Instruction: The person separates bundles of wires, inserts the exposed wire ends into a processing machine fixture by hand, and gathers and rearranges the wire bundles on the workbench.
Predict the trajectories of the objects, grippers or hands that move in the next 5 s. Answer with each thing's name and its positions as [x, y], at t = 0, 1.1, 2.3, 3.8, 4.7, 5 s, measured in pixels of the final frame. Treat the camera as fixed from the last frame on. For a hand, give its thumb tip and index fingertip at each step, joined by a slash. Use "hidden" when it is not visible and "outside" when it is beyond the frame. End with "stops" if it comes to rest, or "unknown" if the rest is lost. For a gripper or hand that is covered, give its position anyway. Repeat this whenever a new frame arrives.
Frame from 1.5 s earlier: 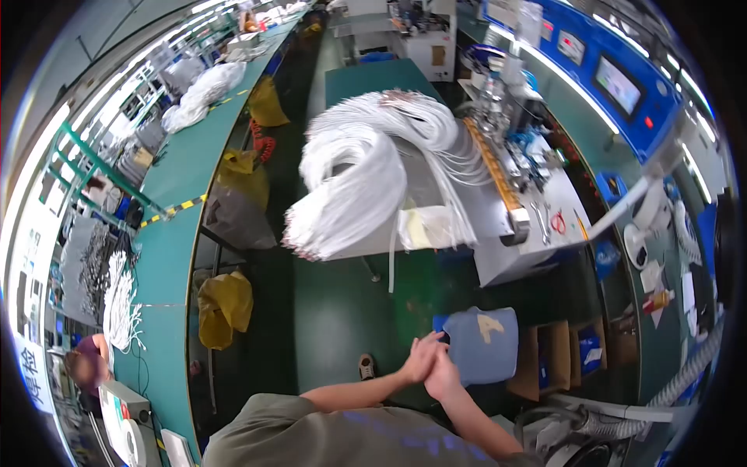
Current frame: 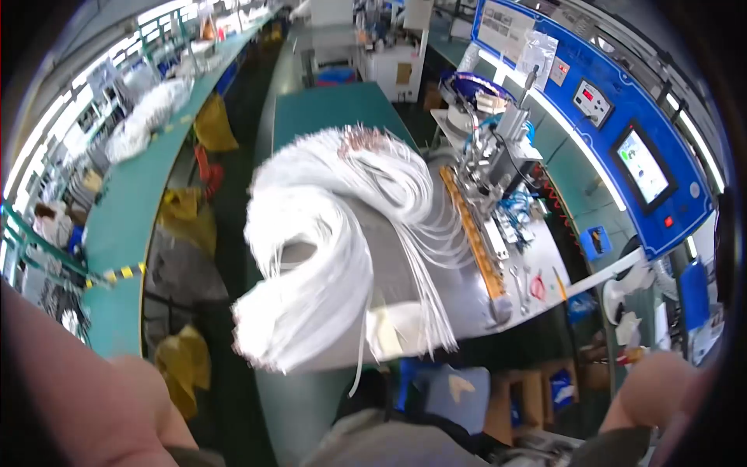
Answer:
bundle of white wires: [432, 298] [421, 276] [434, 291] [428, 284] [465, 272] [457, 268]
left hand: [320, 389]/[377, 361] [419, 292]/[397, 271] [428, 267]/[426, 264] [409, 270]/[410, 258] [448, 323]/[443, 328] [492, 291]/[497, 284]
right hand: [588, 456]/[615, 426] [422, 304]/[435, 299] [460, 362]/[460, 363] [426, 259]/[425, 262] [497, 285]/[503, 292] [495, 290]/[497, 296]

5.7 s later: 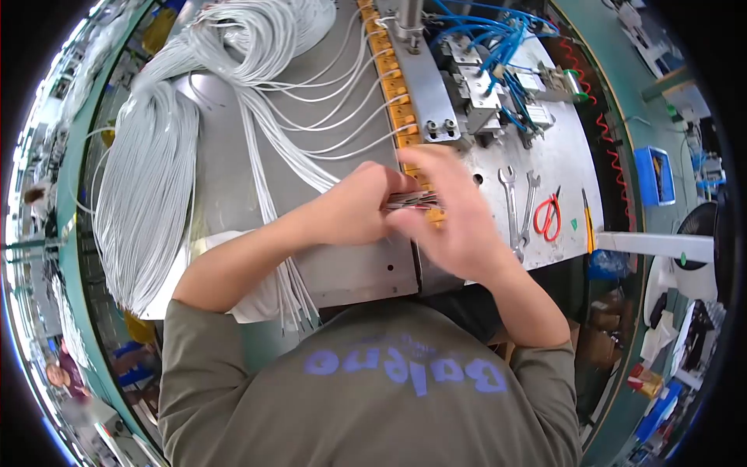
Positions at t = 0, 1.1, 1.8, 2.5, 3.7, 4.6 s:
bundle of white wires: [301, 163] [302, 158] [307, 165] [278, 171] [310, 155] [293, 175]
left hand: [412, 214]/[416, 204] [426, 214]/[421, 215] [423, 215]/[423, 212] [406, 247]/[405, 251] [424, 221]/[434, 214] [406, 198]/[413, 189]
right hand: [403, 210]/[414, 155] [448, 215]/[443, 209] [447, 211]/[444, 212] [439, 242]/[443, 238] [441, 212]/[444, 215] [460, 186]/[461, 198]

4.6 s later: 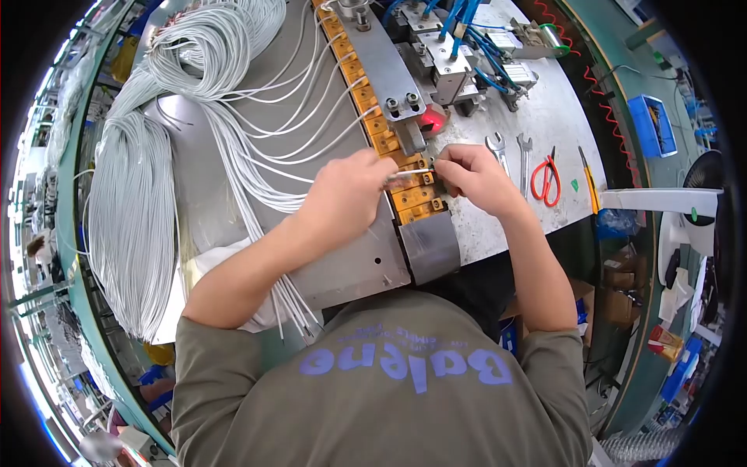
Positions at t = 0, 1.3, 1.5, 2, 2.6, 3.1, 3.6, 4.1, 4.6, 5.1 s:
bundle of white wires: [259, 187] [244, 179] [244, 179] [251, 178] [253, 182] [258, 174] [255, 189] [253, 185] [277, 176] [286, 170]
left hand: [380, 188]/[387, 177] [384, 199]/[400, 193] [386, 197]/[399, 191] [392, 191]/[397, 163] [399, 209]/[399, 211] [397, 208]/[399, 209] [388, 194]/[391, 184] [390, 198]/[395, 185] [392, 187]/[387, 179] [402, 234]/[408, 218]
right hand: [439, 165]/[443, 177] [401, 190]/[403, 179] [405, 188]/[404, 180] [424, 182]/[423, 177] [421, 198]/[420, 198] [417, 199]/[422, 200] [443, 176]/[444, 189] [439, 164]/[446, 181] [453, 142]/[465, 160] [423, 203]/[434, 221]

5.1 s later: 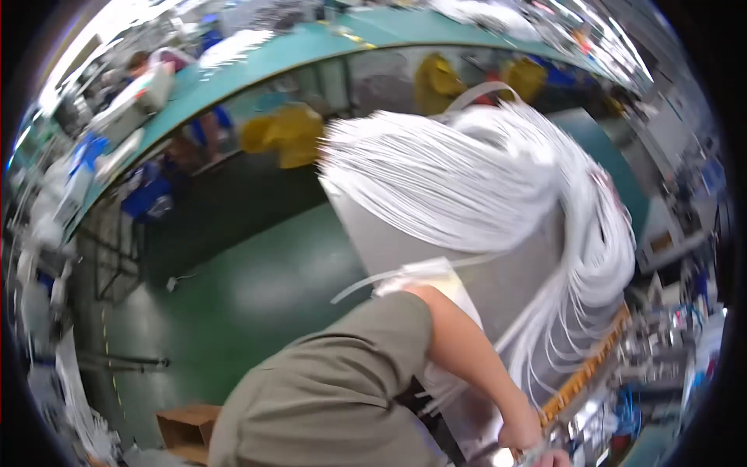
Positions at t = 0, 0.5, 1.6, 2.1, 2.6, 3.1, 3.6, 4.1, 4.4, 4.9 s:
bundle of white wires: [522, 350] [513, 357] [525, 347] [527, 343] [529, 339] [533, 351] [544, 384] [521, 359] [505, 361] [506, 353]
thin bundle of white wires: [506, 342] [506, 342] [506, 342] [506, 342] [506, 342] [506, 342] [489, 354] [493, 338] [488, 353] [489, 344]
left hand: [494, 444]/[502, 442] [475, 438]/[478, 436] [474, 446]/[480, 440] unknown
right hand: [552, 465]/outside [595, 319]/[593, 321] [631, 275]/[627, 277] unknown

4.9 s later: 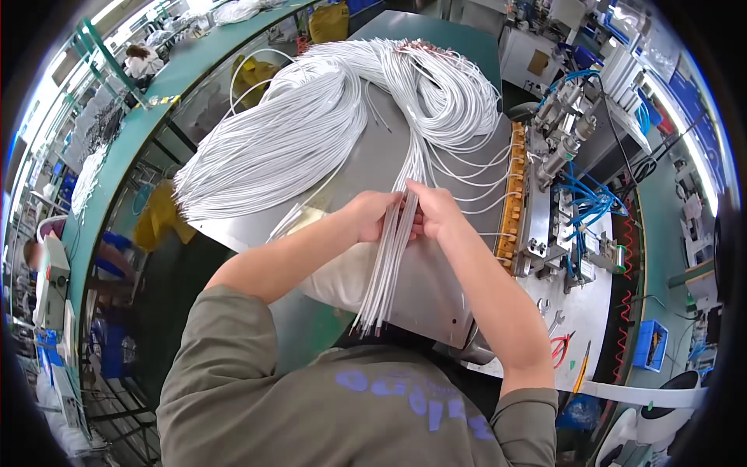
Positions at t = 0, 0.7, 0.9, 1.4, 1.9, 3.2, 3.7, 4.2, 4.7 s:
bundle of white wires: [402, 233] [416, 214] [431, 220] [425, 220] [420, 216] [431, 205] [465, 203] [482, 201] [445, 205]
thin bundle of white wires: [389, 239] [394, 224] [384, 234] [399, 228] stops
left hand: [402, 195]/[416, 210] [392, 260]/[397, 255] [374, 292]/[368, 307] [436, 212]/[439, 232] [457, 305]/[452, 323] [482, 297]/[485, 294] [501, 289]/[509, 284] [521, 256]/[515, 258] [514, 285]/[514, 278]
right hand: [409, 181]/[408, 197] [441, 257]/[423, 256] [471, 271]/[475, 292] [449, 289]/[442, 298] [432, 243]/[421, 246] [505, 303]/[509, 280] [513, 290]/[529, 264] [526, 287]/[525, 287] [524, 291]/[524, 291]

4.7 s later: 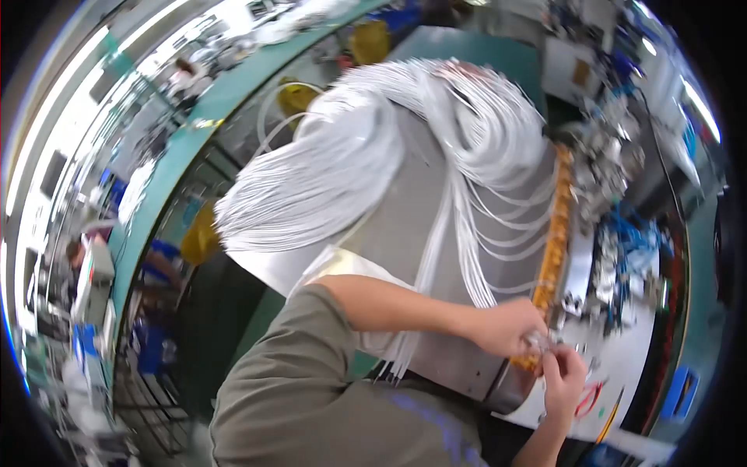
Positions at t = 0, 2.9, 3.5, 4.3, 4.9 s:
bundle of white wires: [469, 263] [460, 240] [467, 265] [458, 274] [468, 263]
left hand: [534, 353]/[534, 345] [503, 366]/[515, 361] [518, 355]/[515, 346] [497, 397]/[510, 394] [505, 355]/[515, 348]
right hand: [547, 355]/[546, 356] [514, 359]/[512, 368] [548, 354]/[561, 332] [532, 347]/[528, 338] [533, 362]/[539, 346]

